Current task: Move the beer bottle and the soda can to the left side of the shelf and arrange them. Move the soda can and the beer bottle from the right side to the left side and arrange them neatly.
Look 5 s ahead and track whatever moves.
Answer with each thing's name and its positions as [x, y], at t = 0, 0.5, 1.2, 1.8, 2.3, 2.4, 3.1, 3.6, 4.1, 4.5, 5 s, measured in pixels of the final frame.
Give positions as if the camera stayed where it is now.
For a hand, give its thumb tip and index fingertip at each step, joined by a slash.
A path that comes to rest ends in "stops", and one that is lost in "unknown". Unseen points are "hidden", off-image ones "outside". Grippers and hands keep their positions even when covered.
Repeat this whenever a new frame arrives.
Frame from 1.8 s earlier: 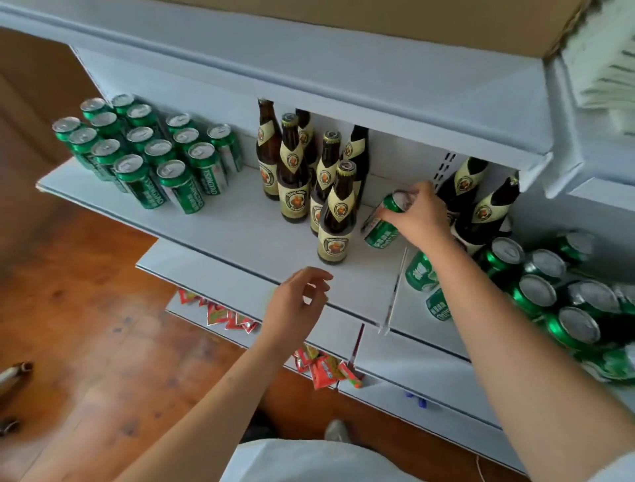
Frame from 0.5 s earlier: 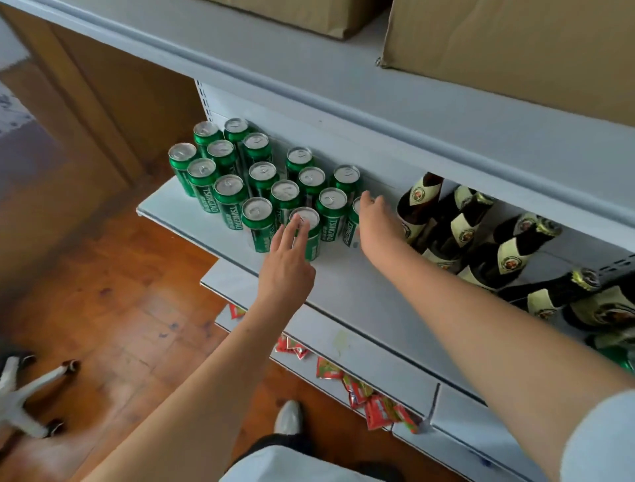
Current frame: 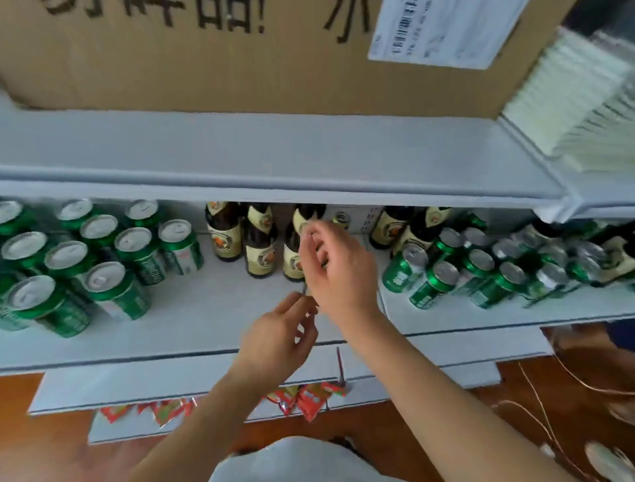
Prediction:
brown beer bottle with cream label: [419, 233] [419, 233] [419, 233] [401, 230] [345, 228] [348, 217] stops
brown beer bottle with cream label: [391, 226] [391, 226] [391, 226] [391, 226] [391, 226] [391, 226] [374, 223] stops
brown beer bottle with cream label: [531, 237] [531, 237] [531, 237] [531, 237] [531, 237] [531, 237] [531, 237] [531, 237] [531, 237] [537, 229] outside
left hand: [312, 321]/[321, 308] [434, 296]/[424, 255] [434, 275]/[423, 251] [353, 266]/[318, 256] [345, 272]/[316, 267] [346, 272]/[317, 267] [351, 272]/[328, 274] [401, 288]/[393, 292] [548, 281]/[524, 246] [523, 291]/[518, 249] [570, 268]/[554, 224]
right hand: [304, 232]/[304, 234] [487, 305]/[508, 279] [462, 263]/[471, 243] [403, 217]/[421, 221] [340, 214]/[349, 207] [372, 205]/[381, 199] [369, 204]/[379, 199] [426, 206]/[436, 200] [594, 225]/[621, 221] [570, 205]/[569, 213] outside

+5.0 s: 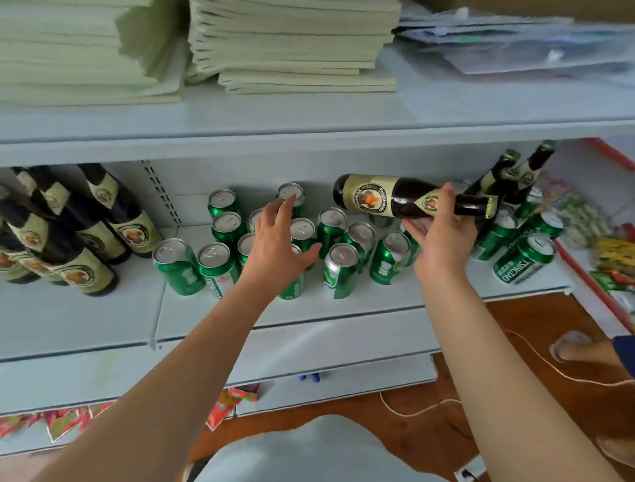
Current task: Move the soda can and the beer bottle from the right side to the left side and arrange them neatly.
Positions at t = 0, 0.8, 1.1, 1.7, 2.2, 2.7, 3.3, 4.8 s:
brown beer bottle with cream label: [407, 198] outside outside outside stops
brown beer bottle with cream label: [464, 226] [464, 226] [464, 226] [464, 226] [464, 226] [464, 226] [457, 240] [47, 356]
brown beer bottle with cream label: [492, 177] [492, 177] [492, 177] [492, 177] [492, 177] [492, 177] [492, 177] [146, 327]
left hand: [319, 243]/[292, 191] outside outside outside [231, 300]/[238, 258] [421, 273]/[427, 246] [490, 266]/[465, 237] [70, 392]/[52, 358]
right hand: [445, 185]/[443, 195] outside outside outside [292, 212]/[331, 193] [481, 202]/[515, 199] [502, 192]/[496, 217] [123, 265]/[156, 299]

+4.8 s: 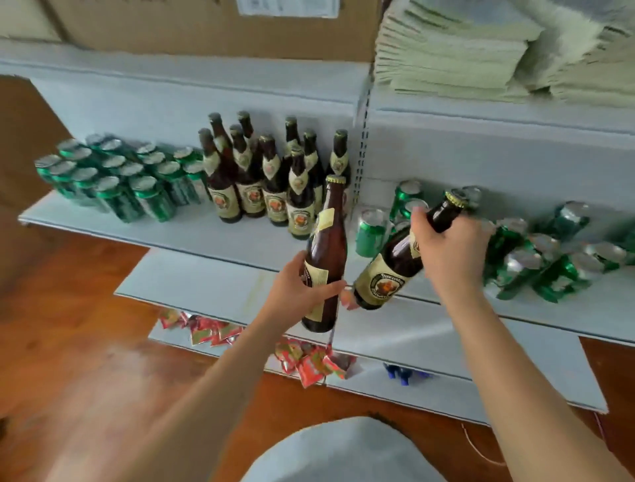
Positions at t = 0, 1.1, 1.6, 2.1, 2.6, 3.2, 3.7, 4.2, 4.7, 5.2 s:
brown beer bottle with cream label: [324, 258] [240, 190] stops
brown beer bottle with cream label: [402, 256] [330, 198] [325, 192] stops
brown beer bottle with cream label: outside outside outside outside outside outside outside outside outside [377, 233]
left hand: [345, 284]/[327, 261] [252, 212]/[234, 211] [255, 233]/[246, 229] [446, 293]/[452, 262] outside outside outside outside [630, 275]/[614, 232] [370, 286]/[336, 254]
right hand: [417, 207]/[423, 238] [316, 207]/[340, 208] [317, 193]/[339, 194] [507, 218]/[570, 212] outside outside outside outside outside [402, 189]/[397, 198]

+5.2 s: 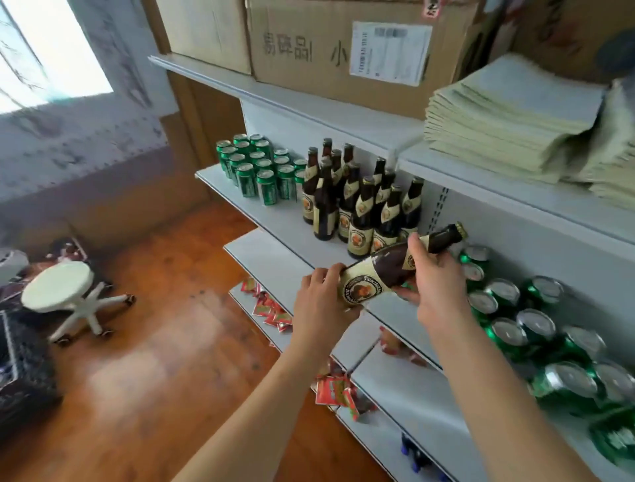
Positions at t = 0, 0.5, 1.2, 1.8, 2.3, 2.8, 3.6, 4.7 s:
brown beer bottle with cream label: [392, 266] [306, 209] [290, 183] [294, 187] stops
green beer can: [434, 297] [434, 297] [434, 297] [434, 297] [434, 292] [427, 299] [368, 260] [218, 168]
green beer can: [491, 340] [491, 340] [491, 340] [491, 340] [491, 340] [491, 340] [450, 308] [239, 180]
left hand: [361, 304]/[345, 265] [301, 234]/[290, 215] [288, 208]/[286, 198] [336, 265]/[349, 251] [411, 283]/[415, 259] [424, 320]/[432, 293] [372, 268]/[380, 262] [225, 183]/[225, 169]
right hand: [410, 230]/[413, 240] [299, 181]/[306, 187] [279, 167]/[292, 169] [370, 258]/[395, 269] [417, 290]/[457, 276] [421, 289]/[455, 289] [431, 297]/[470, 309] [233, 189]/[254, 180]

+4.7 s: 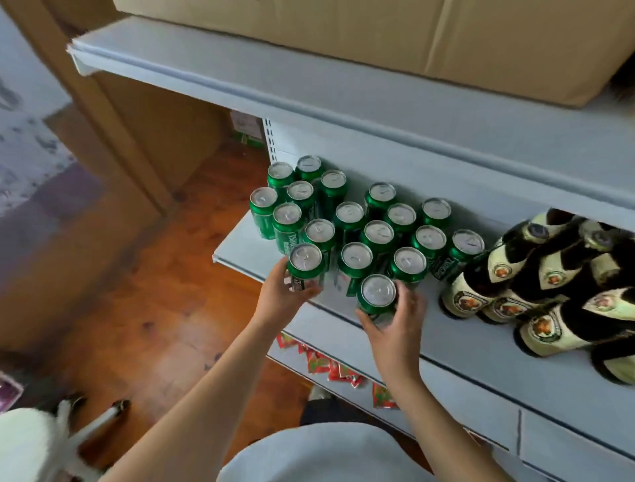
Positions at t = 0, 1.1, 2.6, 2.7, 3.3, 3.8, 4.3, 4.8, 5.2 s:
green beer can: [305, 268] [314, 248] stops
green beer can: [378, 298] [383, 275] stops
left hand: [321, 289]/[304, 258] [372, 319]/[368, 309] outside outside outside outside outside outside outside/[631, 468]
right hand: [359, 310]/[395, 281] [438, 303]/[471, 311] outside outside outside outside outside outside outside

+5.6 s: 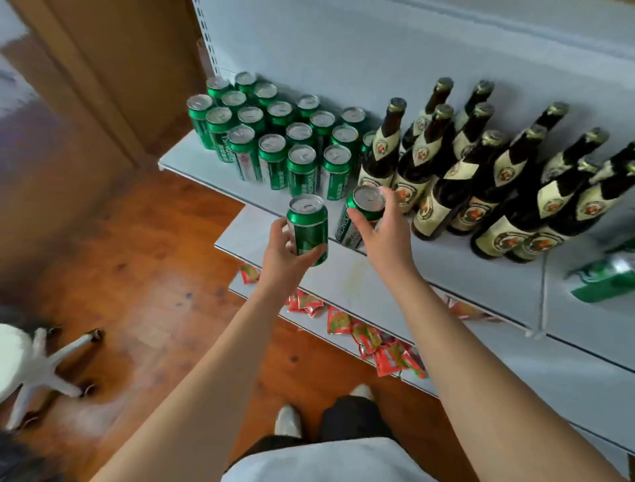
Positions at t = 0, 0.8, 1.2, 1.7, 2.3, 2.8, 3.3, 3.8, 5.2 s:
green beer can: [308, 230] [216, 163] [202, 141] stops
green beer can: [360, 217] [349, 197] stops
green beer can: outside outside outside outside outside outside outside outside [383, 311]
green beer can: outside outside outside outside outside outside outside outside [498, 299]
left hand: [323, 247]/[298, 222] [233, 181]/[213, 159] [221, 160]/[202, 138] [325, 207]/[326, 193] outside outside outside outside [421, 328]/[378, 288]
right hand: [351, 208]/[373, 189] [210, 154]/[208, 124] [216, 138]/[201, 124] [363, 110]/[377, 104] outside outside outside outside [484, 302]/[502, 275]

